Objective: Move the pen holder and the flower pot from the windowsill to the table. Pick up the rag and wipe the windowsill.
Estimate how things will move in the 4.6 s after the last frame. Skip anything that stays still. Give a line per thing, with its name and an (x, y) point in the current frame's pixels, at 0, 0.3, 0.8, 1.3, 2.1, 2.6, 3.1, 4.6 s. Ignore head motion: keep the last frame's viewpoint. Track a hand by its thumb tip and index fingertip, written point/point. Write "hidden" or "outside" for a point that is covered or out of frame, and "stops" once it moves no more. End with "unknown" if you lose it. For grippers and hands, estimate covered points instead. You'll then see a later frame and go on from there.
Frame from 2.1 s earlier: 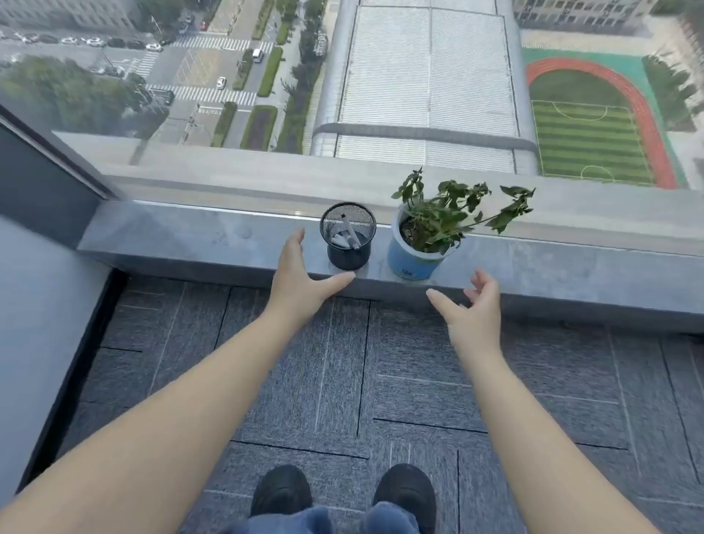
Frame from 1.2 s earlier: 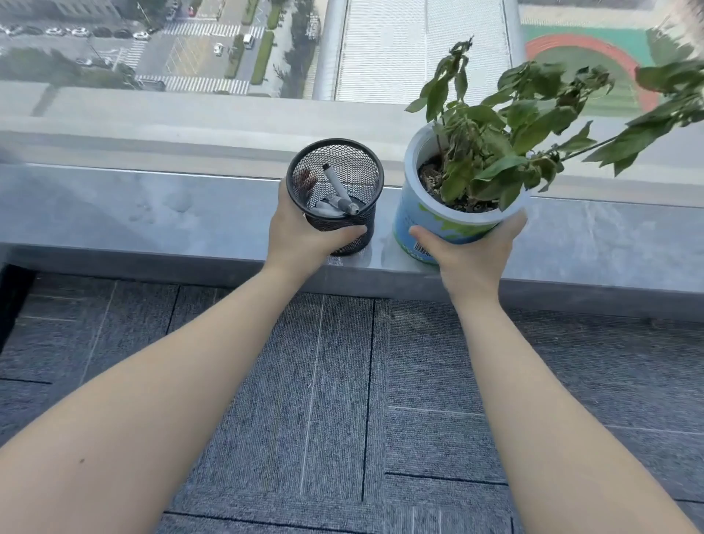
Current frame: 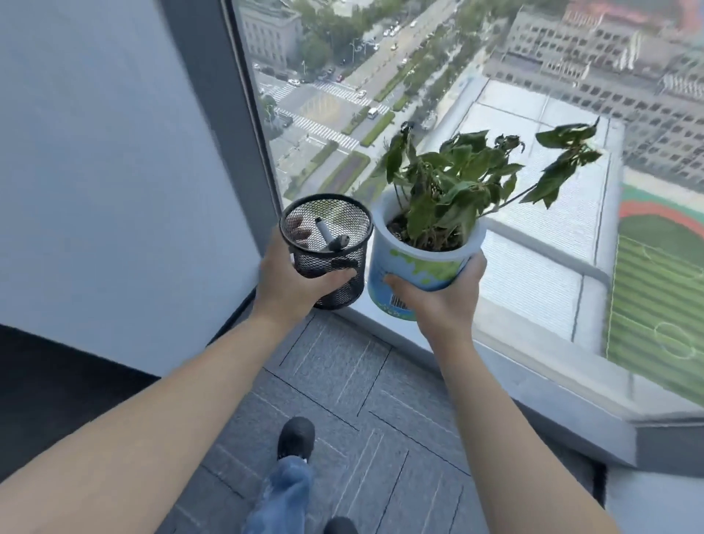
black mesh pen holder: (328, 251) outside hidden hidden hidden hidden hidden hidden
blue flower pot with plant: (424, 250) (259, 249) hidden hidden hidden hidden hidden hidden
left hand: (354, 273)/(313, 218) (89, 352)/(24, 274) unknown
right hand: (386, 279)/(445, 240) (218, 304)/(288, 227) unknown

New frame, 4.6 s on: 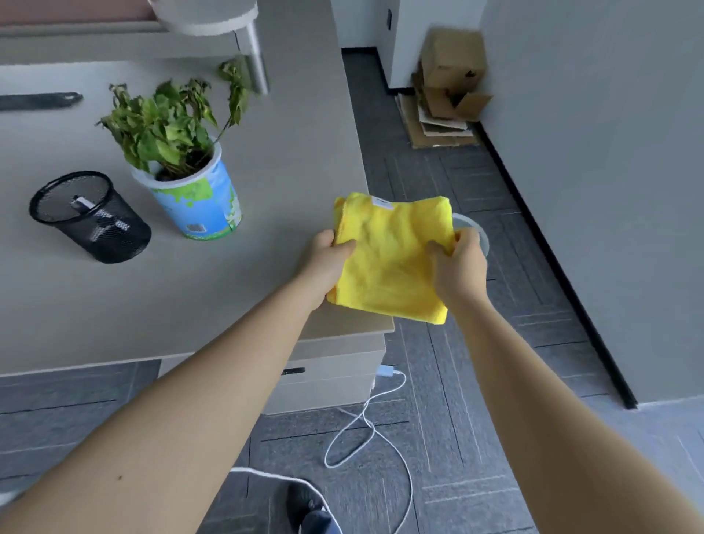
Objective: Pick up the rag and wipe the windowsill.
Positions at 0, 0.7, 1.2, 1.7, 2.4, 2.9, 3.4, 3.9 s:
yellow rag: (392, 257) outside outside outside outside outside outside outside
left hand: (354, 242)/(355, 244) outside outside outside outside outside outside outside
right hand: (437, 241)/(447, 241) outside outside outside outside outside outside outside

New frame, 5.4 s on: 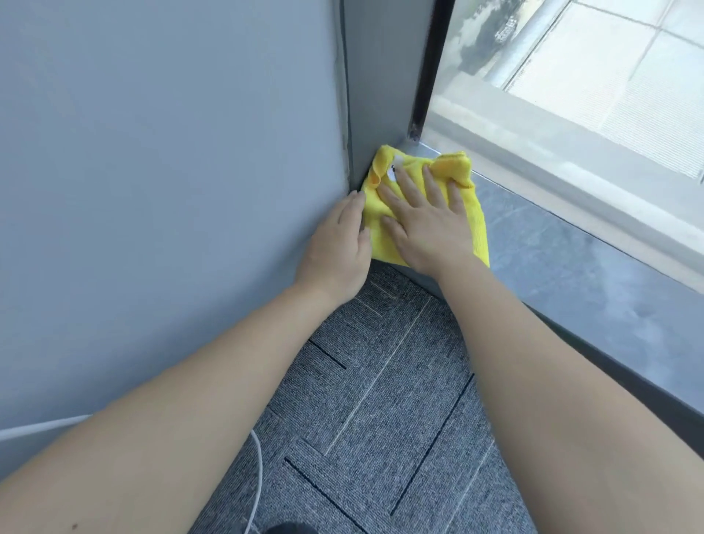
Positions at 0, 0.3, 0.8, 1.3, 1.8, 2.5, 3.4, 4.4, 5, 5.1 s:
yellow rag: (426, 209) (471, 219) (524, 242) (569, 283) (664, 327) outside outside outside outside outside
left hand: (361, 227)/(358, 190) (422, 218)/(402, 185) (435, 231)/(423, 201) (520, 266)/(507, 224) (545, 288)/(529, 254) (679, 339)/(678, 300) (664, 339)/(659, 298) outside outside outside
right hand: (381, 211)/(378, 177) (427, 216)/(438, 179) (481, 223)/(504, 192) (530, 274)/(551, 233) (625, 291)/(666, 274) outside (666, 345)/(692, 306) outside outside outside

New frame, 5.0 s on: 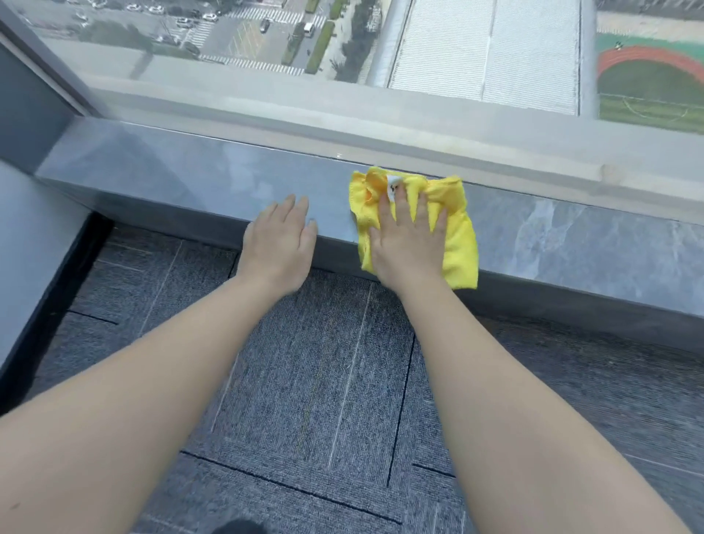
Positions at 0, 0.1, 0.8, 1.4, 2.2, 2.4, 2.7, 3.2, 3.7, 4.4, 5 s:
yellow rag: (415, 227) (380, 226) (543, 244) (545, 254) (586, 257) (661, 282) outside outside outside outside outside
left hand: (308, 221)/(301, 197) (307, 209)/(300, 186) (421, 236)/(422, 208) (448, 242)/(426, 211) (500, 254)/(477, 218) (541, 263)/(515, 223) (586, 281)/(583, 243) (617, 282)/(573, 250) (619, 272)/(595, 233) outside/(665, 234) outside
right hand: (370, 223)/(382, 188) (340, 229)/(340, 193) (501, 232)/(537, 205) (507, 250)/(503, 215) (546, 256)/(537, 220) (617, 279)/(613, 239) (698, 267)/outside (672, 289)/(637, 251) (666, 254)/(678, 222) outside outside

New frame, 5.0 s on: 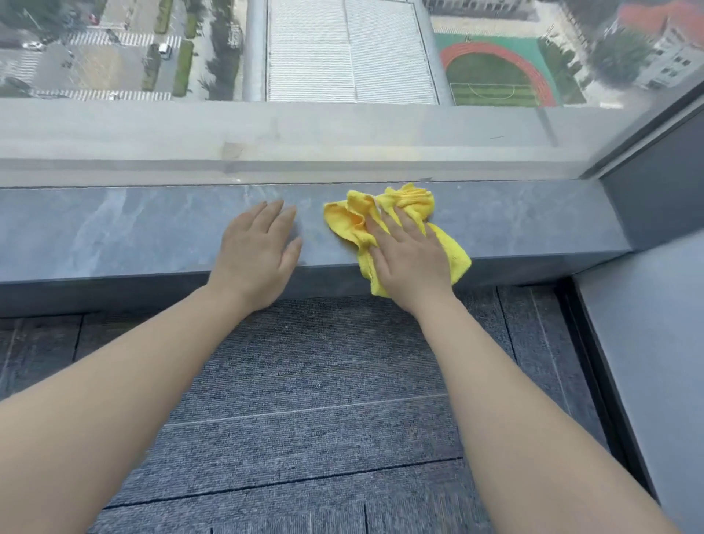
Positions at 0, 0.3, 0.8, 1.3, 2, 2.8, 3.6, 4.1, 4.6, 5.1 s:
yellow rag: (398, 238) (477, 222) (413, 221) (534, 228) (570, 224) (547, 230) outside hidden hidden hidden
left hand: (298, 238)/(289, 204) (355, 235)/(346, 201) (370, 234)/(353, 203) (431, 229)/(416, 200) (499, 226)/(474, 200) (486, 237)/(475, 213) outside unknown
right hand: (371, 241)/(366, 209) (441, 219)/(460, 189) (386, 227)/(379, 194) (500, 221)/(525, 195) (548, 215)/(562, 191) (526, 222)/(528, 196) unknown

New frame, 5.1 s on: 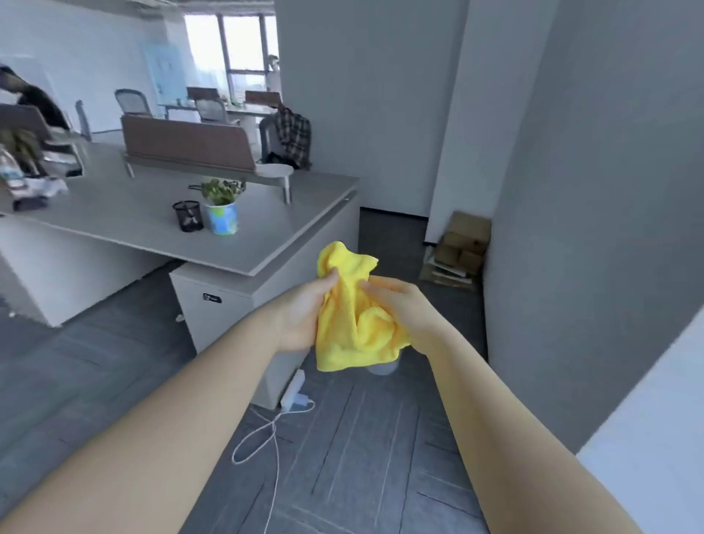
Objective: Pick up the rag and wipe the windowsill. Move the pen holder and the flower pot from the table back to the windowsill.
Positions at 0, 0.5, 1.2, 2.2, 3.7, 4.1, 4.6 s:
black mesh pen holder: (188, 216) (188, 216) (188, 216) (188, 216) (186, 205) (209, 203) (282, 231)
blue flower pot with plant: (222, 216) (222, 216) (222, 216) (222, 216) (223, 204) (250, 206) (314, 261)
yellow rag: (356, 314) (233, 252) (213, 242) (235, 245) stops
left hand: (341, 270)/(368, 291) (213, 239)/(219, 245) (204, 229)/(200, 232) (234, 234)/(230, 233) (194, 209)/(188, 202) (213, 204)/(216, 200) (278, 236)/(301, 228)
right hand: (354, 284)/(349, 290) (262, 236)/(269, 237) (245, 238)/(250, 243) (259, 240)/(270, 239) (211, 209)/(230, 203) (233, 210)/(260, 205) (297, 259)/(327, 261)

